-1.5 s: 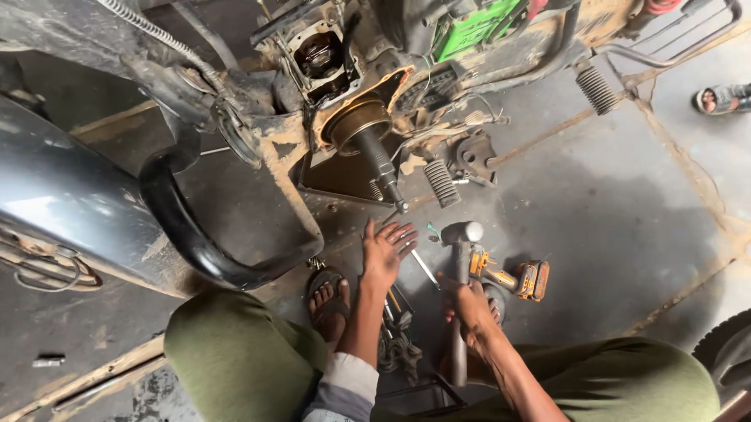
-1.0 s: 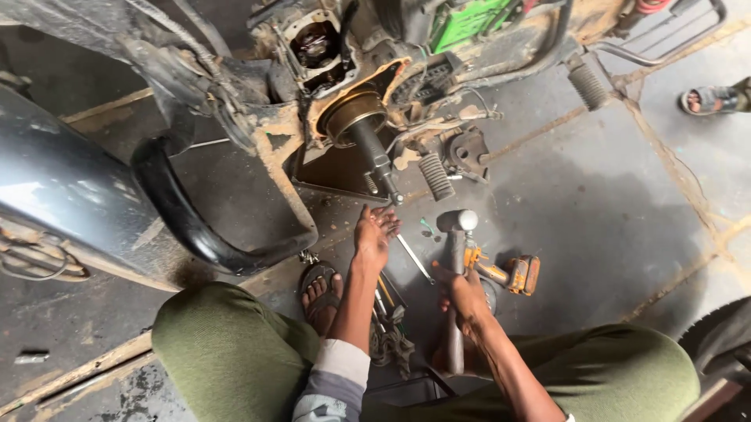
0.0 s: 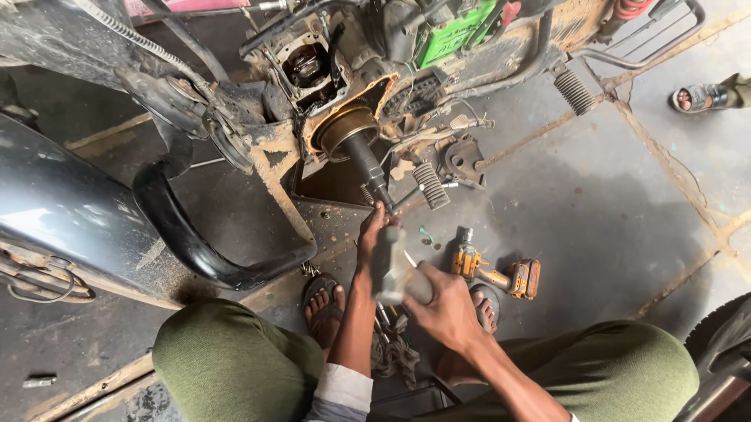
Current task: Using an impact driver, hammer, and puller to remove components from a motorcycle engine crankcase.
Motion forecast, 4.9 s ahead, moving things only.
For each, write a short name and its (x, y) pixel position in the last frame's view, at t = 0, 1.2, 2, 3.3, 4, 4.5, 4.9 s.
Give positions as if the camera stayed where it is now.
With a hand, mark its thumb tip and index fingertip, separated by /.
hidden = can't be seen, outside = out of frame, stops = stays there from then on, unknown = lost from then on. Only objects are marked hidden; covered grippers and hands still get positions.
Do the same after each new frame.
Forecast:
steel hammer: (405, 279) (454, 249) (451, 250) (444, 257) (394, 330) (599, 221) (399, 292)
black cylindrical flywheel puller: (367, 164) (356, 165) (356, 168) (357, 170) (353, 189) (351, 169) (349, 173)
left hand: (375, 205)/(391, 217) (329, 126)/(324, 138) (338, 125)/(337, 134) (337, 125)/(340, 138) (333, 137)/(345, 145) (323, 130)/(337, 137) (319, 130)/(334, 134)
right hand: (409, 296)/(417, 270) (428, 237)/(439, 256) (428, 235)/(436, 256) (428, 259)/(434, 256) (368, 346)/(372, 339) (529, 251)/(523, 256) (389, 290)/(391, 294)

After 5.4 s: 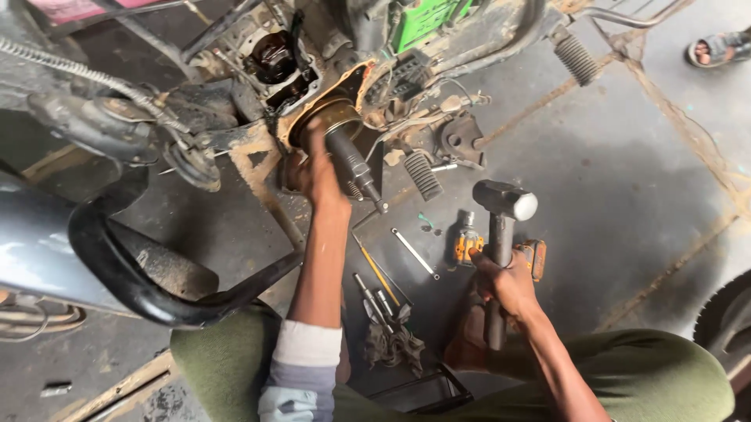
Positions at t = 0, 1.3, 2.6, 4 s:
steel hammer: (501, 246) (557, 229) (437, 283) hidden
black cylindrical flywheel puller: (353, 162) (356, 164) (363, 161) (367, 169)
steel handle rod: (366, 218) (366, 218) (366, 218) (413, 224)
left hand: (316, 119)/(323, 133) (324, 122)/(337, 124) (324, 131)/(345, 129) (331, 137)/(346, 137)
right hand: (472, 253)/(485, 272) (492, 252)/(485, 248) (431, 286)/(445, 270) (397, 245)/(394, 238)

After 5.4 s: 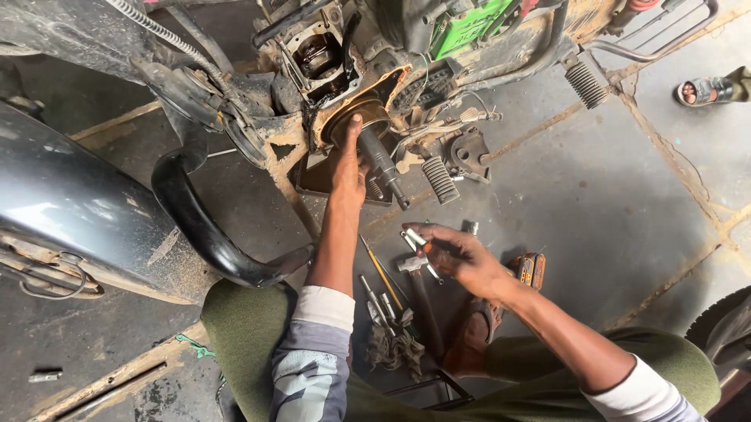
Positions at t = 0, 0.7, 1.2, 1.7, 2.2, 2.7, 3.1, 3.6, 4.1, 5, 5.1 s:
steel handle rod: (415, 239) (410, 205) (412, 198) (414, 192) (415, 186) (411, 199) (407, 209) (392, 222) (395, 221) (377, 225) (379, 227)
right hand: (429, 259)/(411, 235) (438, 212)/(439, 212) (414, 207)/(405, 205) (406, 216)/(403, 216) (425, 207)/(436, 209) (418, 209)/(418, 209) (432, 218)/(431, 197) (415, 220)/(411, 204) (402, 196)/(401, 198) (418, 201)/(389, 207) (416, 202)/(391, 205)

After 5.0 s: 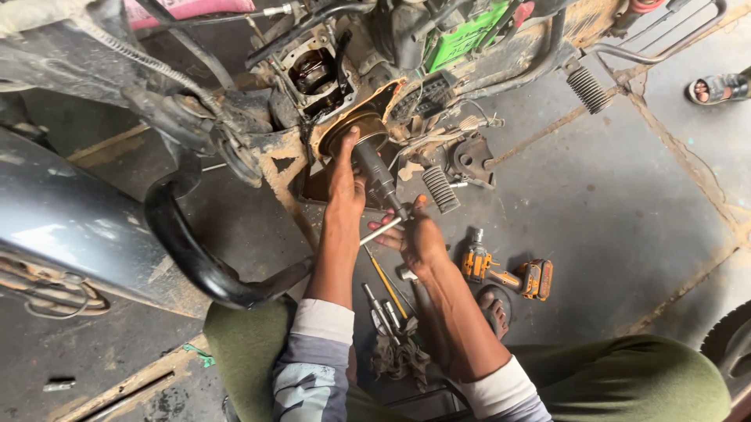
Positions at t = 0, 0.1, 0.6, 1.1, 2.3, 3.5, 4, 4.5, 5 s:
black cylindrical flywheel puller: (377, 172) (377, 175) (375, 170) (378, 173) (379, 175) (375, 161) (374, 166) (366, 188) (368, 186)
steel handle rod: (381, 230) (384, 232) (391, 220) (389, 228) (409, 222) hidden hidden hidden hidden
left hand: (352, 139)/(360, 141) (355, 139)/(362, 142) (352, 139)/(357, 139) (352, 143)/(361, 144) (352, 142)/(362, 142) (357, 141)/(366, 138) (356, 140)/(343, 142) (354, 156)/(346, 105) (345, 120)/(346, 104)
right hand: (421, 203)/(392, 211) (419, 204)/(394, 209) (396, 232)/(405, 202) (393, 217)/(403, 195) (418, 205)/(411, 218) (362, 176)/(383, 145) (358, 161)/(363, 168) (344, 160)/(345, 167) (345, 159)/(345, 159)

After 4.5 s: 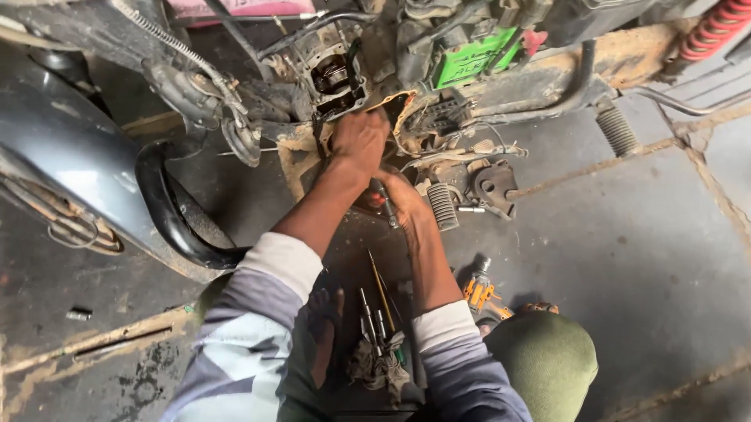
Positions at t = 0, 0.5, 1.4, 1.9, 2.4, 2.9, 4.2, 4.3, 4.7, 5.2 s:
black cylindrical flywheel puller: (385, 202) (386, 200) (397, 198) (395, 184) (398, 188) (398, 190) (397, 209) stops
steel handle rod: hidden hidden (410, 232) (413, 231) (415, 233) (393, 246) (421, 251) (431, 248) (426, 246) (425, 248)
left hand: (377, 170)/(376, 122) (374, 136)/(377, 121) (379, 139)/(376, 117) (385, 135)/(371, 153) (389, 148)/(386, 153) (385, 149)/(383, 156) (383, 166)/(387, 161) (384, 162)/(383, 163) (381, 161)/(380, 163) (381, 159)/(377, 158)
right hand: (368, 173)/(368, 179) (368, 171)/(369, 172) (405, 221)/(407, 213) (408, 227)/(411, 223) (400, 220)/(420, 209) (431, 231)/(414, 229) (441, 224)/(415, 232) (445, 230)/(427, 236) (431, 240)/(427, 241) (426, 244)/(438, 235)

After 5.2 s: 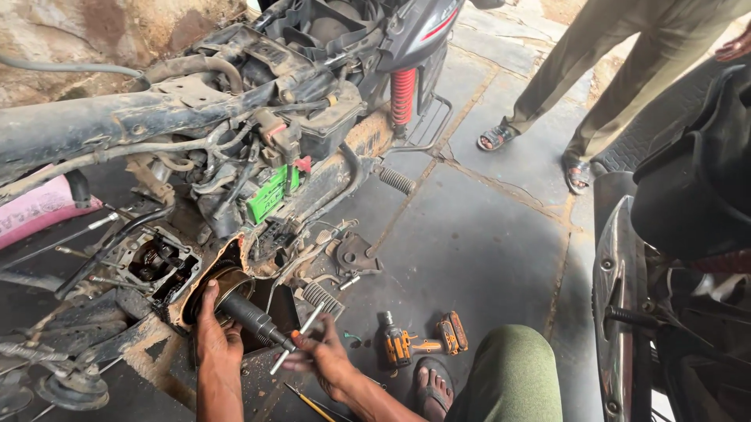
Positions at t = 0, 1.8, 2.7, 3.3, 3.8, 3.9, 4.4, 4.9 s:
black cylindrical flywheel puller: (253, 319) (260, 316) (257, 314) (257, 315) (256, 313) (256, 310) (246, 294) (253, 312)
steel handle rod: (297, 338) (288, 349) (295, 338) (298, 331) (285, 350) (280, 350) (274, 331) (294, 343)
left hand: (211, 287)/(211, 286) (220, 284)/(222, 283) (218, 283)/(223, 285) (216, 285)/(221, 287) (216, 280)/(221, 282) (216, 280)/(220, 286) (206, 265)/(209, 268) (217, 280)/(219, 282)
right hand: (294, 334)/(303, 318) (300, 372)/(305, 352) (302, 330)/(288, 337) (280, 365)/(302, 305) (287, 338)/(289, 360) (294, 328)/(276, 359) (279, 347)/(312, 296) (290, 333)/(293, 343)

